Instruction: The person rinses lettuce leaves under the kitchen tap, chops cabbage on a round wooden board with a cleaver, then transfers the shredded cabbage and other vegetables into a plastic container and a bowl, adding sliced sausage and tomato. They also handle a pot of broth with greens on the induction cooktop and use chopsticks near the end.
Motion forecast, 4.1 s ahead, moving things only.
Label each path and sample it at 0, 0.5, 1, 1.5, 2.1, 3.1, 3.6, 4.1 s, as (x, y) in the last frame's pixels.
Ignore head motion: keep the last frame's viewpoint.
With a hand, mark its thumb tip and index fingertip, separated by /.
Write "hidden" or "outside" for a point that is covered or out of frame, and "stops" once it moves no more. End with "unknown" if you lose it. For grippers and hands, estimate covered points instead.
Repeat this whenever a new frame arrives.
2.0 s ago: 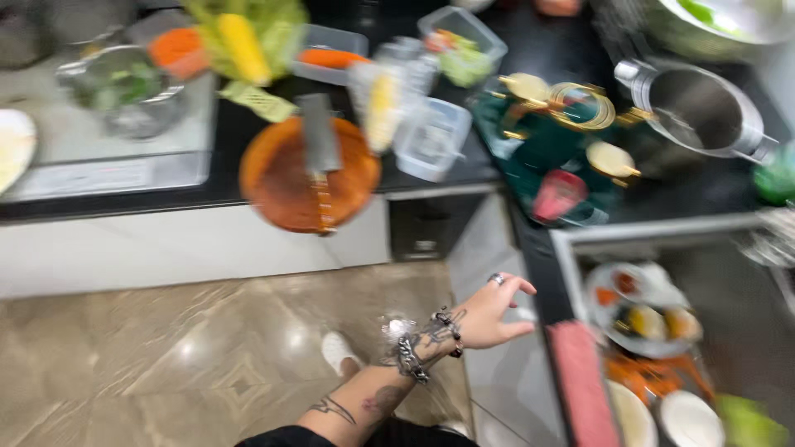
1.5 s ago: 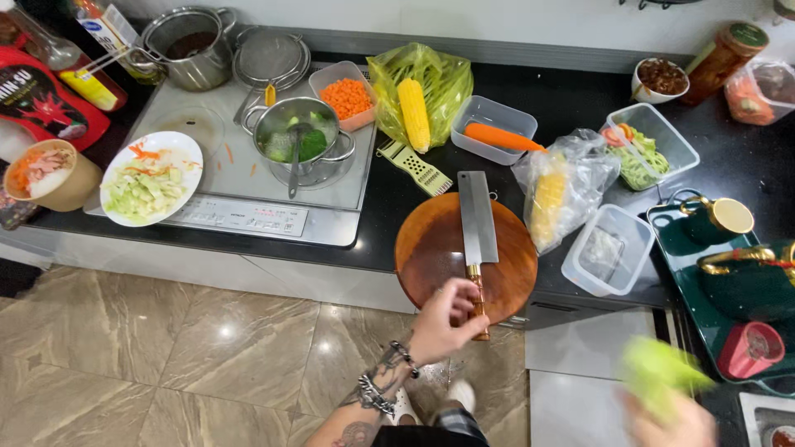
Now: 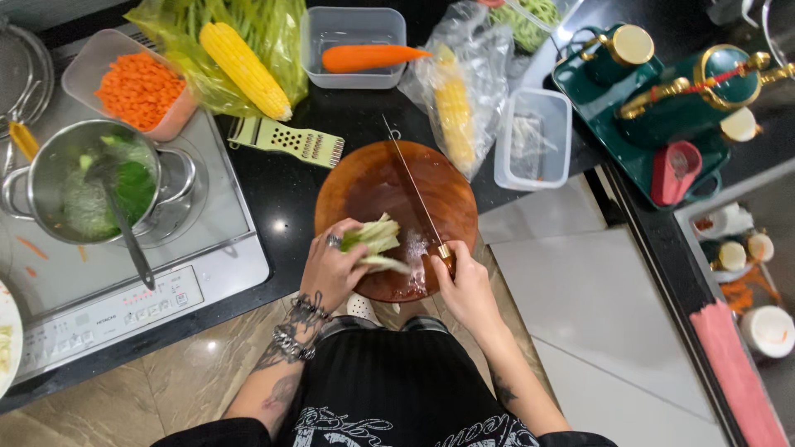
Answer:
cleaver with wooden handle: (419, 196) (433, 208) (430, 199) (392, 229) (399, 215) (425, 133) (554, 177) (686, 222)
bunch of green lettuce leaves: (373, 242) (387, 227) (393, 234) (387, 232) (377, 225) (365, 227) (386, 219) (382, 214)
left hand: (372, 267)/(363, 256) (375, 241)/(379, 202) (390, 241)/(392, 216) (385, 238)/(387, 227) (378, 226)/(374, 212) (373, 242)/(369, 214) (391, 233)/(383, 213) (389, 224)/(373, 208)
right hand: (434, 256)/(445, 247) (437, 284)/(445, 277) (424, 277)/(433, 266) (401, 315)/(420, 306) (405, 290)/(422, 285) (424, 221)/(436, 216) outside (614, 296)/(612, 306)

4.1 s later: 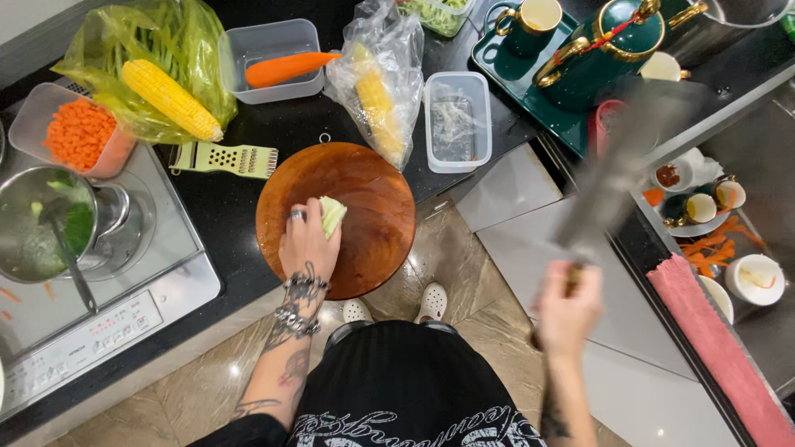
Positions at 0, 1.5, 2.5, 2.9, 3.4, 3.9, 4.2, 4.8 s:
cleaver with wooden handle: (615, 180) (328, 195) (340, 199) (361, 198) (363, 193) (353, 175) (302, 199) (280, 233)
bunch of green lettuce leaves: (329, 216) (334, 232) (330, 230) (339, 226) (341, 222) (329, 225) (341, 226) (340, 224)
left hand: (338, 224)/(319, 212) (332, 211)/(324, 200) (331, 213)/(308, 198) (320, 213)/(311, 202) (338, 205)/(323, 200) (287, 210)/(272, 203) (288, 249)/(271, 231) (288, 250)/(274, 232)
right hand: (558, 263)/(560, 274) (358, 267)/(378, 261) (367, 280)/(381, 274) (381, 273)/(395, 271) (380, 269)/(393, 263) (379, 248)/(391, 240) (339, 288)/(350, 272) (315, 303)/(330, 294)

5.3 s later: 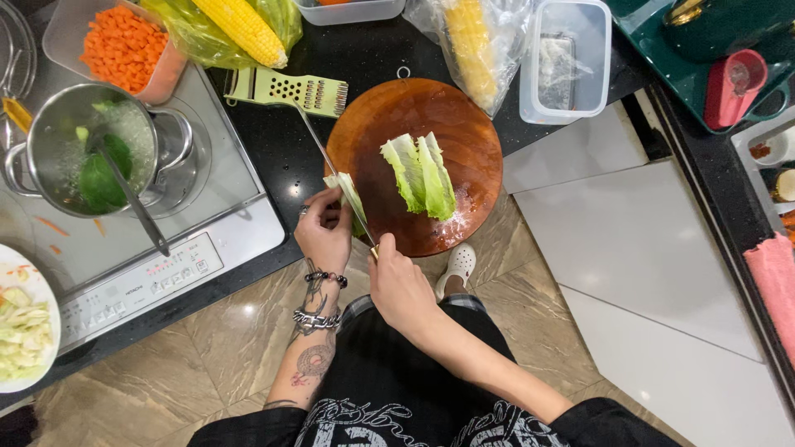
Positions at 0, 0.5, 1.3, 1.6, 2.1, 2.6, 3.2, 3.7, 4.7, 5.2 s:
cleaver with wooden handle: (338, 181) (355, 183) (348, 102) (449, 111) (604, 124) (445, 75) (423, 59) (424, 85) (399, 158) (409, 187)
bunch of green lettuce leaves: (419, 176) (419, 176) (419, 176) (419, 176) (418, 174) (405, 175) (397, 169) (406, 171) stops
left hand: (347, 200)/(339, 185) (348, 198)/(343, 182) (353, 201)/(343, 183) (368, 183)/(370, 171) (409, 183)/(405, 167) (398, 179)/(384, 160) (391, 167)/(370, 151) (401, 174)/(388, 159) (396, 176)/(389, 162) (394, 172)/(386, 158)
right hand: (369, 259)/(384, 254) (399, 254)/(417, 250) (381, 205)/(392, 190) (784, 233)/(787, 238) (554, 218)/(567, 220) (433, 181)/(450, 166) (414, 166)/(431, 154) (438, 180)/(450, 180) (420, 236)/(438, 236) (423, 264)/(440, 257)

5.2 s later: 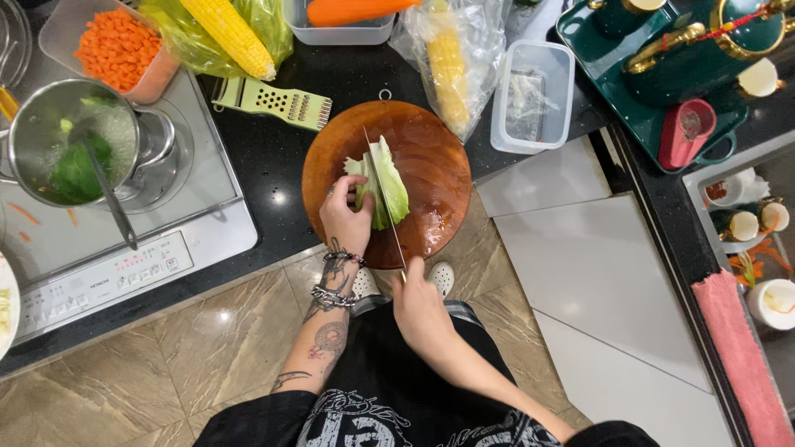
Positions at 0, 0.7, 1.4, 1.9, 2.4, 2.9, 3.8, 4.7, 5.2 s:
cleaver with wooden handle: (385, 201) (424, 116) (404, 156) (396, 147) (401, 160) (387, 152) (392, 152) (384, 145) (377, 166)
bunch of green lettuce leaves: (379, 184) (380, 164) (389, 171) stops
left hand: (371, 186)/(364, 172) (401, 168)/(364, 150) (376, 185)/(382, 149) (387, 179)/(391, 164) (388, 180)/(385, 172) (387, 186)/(385, 176) (383, 182)/(381, 170) (387, 193)/(378, 183) (374, 187)/(373, 168)
right hand: (393, 277)/(410, 271) (409, 183)/(410, 184) (420, 230)/(437, 230) (419, 218)/(436, 221) (424, 227)/(440, 224) (413, 225)/(430, 225) (409, 223)/(425, 224) (404, 215)/(419, 214) (402, 235)/(419, 231)

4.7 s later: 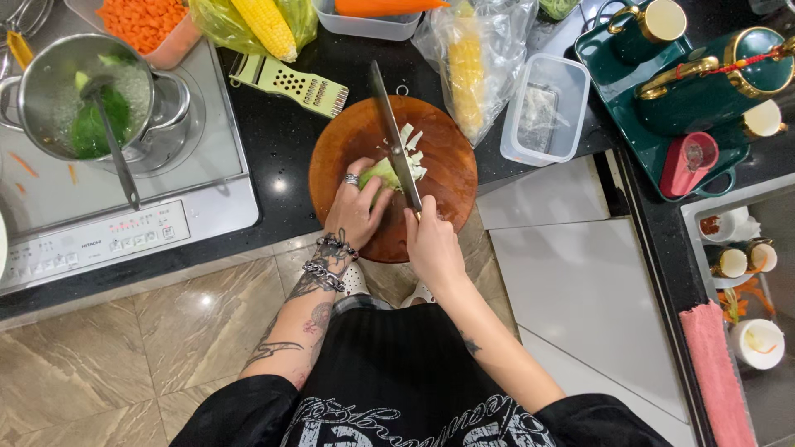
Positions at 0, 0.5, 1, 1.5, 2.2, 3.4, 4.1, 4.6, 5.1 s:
cleaver with wooden handle: (395, 139) (386, 159) (396, 141) (381, 158) (385, 140) (372, 153) (383, 149) (363, 161) (375, 149)
left hand: (393, 186)/(386, 175) (381, 178)/(382, 159) (387, 193)/(380, 180) (378, 187)/(377, 179) (375, 183)/(376, 163) (374, 185)/(372, 175) (372, 187)/(366, 176) (366, 186)/(362, 179) (364, 197)/(363, 184)
right hand: (407, 211)/(421, 212) (402, 231)/(420, 228) (409, 216)/(424, 212) (400, 229)/(414, 226) (400, 215)/(413, 213) (390, 226)/(404, 225) (395, 219)/(410, 221) (382, 231)/(398, 230) (385, 221)/(403, 220)

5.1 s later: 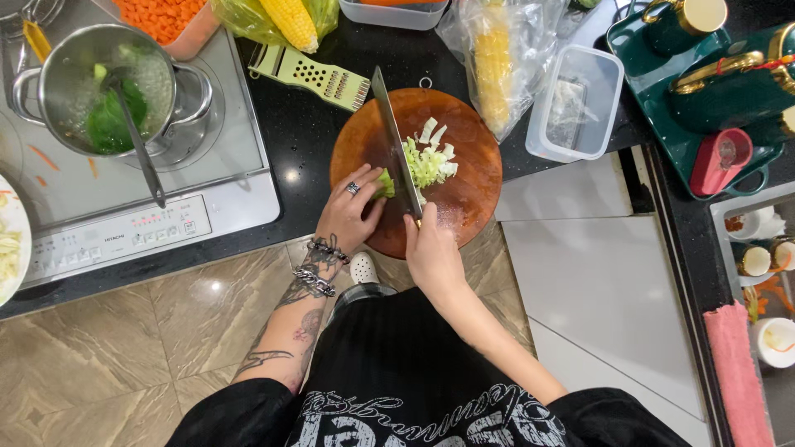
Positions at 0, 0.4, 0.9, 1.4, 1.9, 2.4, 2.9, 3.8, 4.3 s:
cleaver with wooden handle: (396, 144) (381, 154) (387, 157) (379, 147) (399, 136) (372, 150) (372, 171) (412, 168) (466, 159)
bunch of green lettuce leaves: (421, 164) (421, 165) (419, 165) (422, 163) (426, 162) (421, 166) (421, 166) (437, 166) (413, 165)
left hand: (385, 193)/(385, 180) (381, 185)/(381, 176) (380, 183)/(380, 173) (377, 186)/(377, 179) (373, 186)/(377, 179) (369, 186)/(370, 180) (369, 185)/(368, 179) (402, 197)/(388, 173) (388, 182)/(383, 164)
right hand: (406, 217)/(423, 217) (393, 229)/(411, 230) (399, 229)/(417, 228) (387, 223)/(405, 225) (398, 210)/(415, 206) (377, 224)/(395, 226) (373, 235)/(391, 236) (404, 237)/(398, 253) (461, 239)/(452, 246)

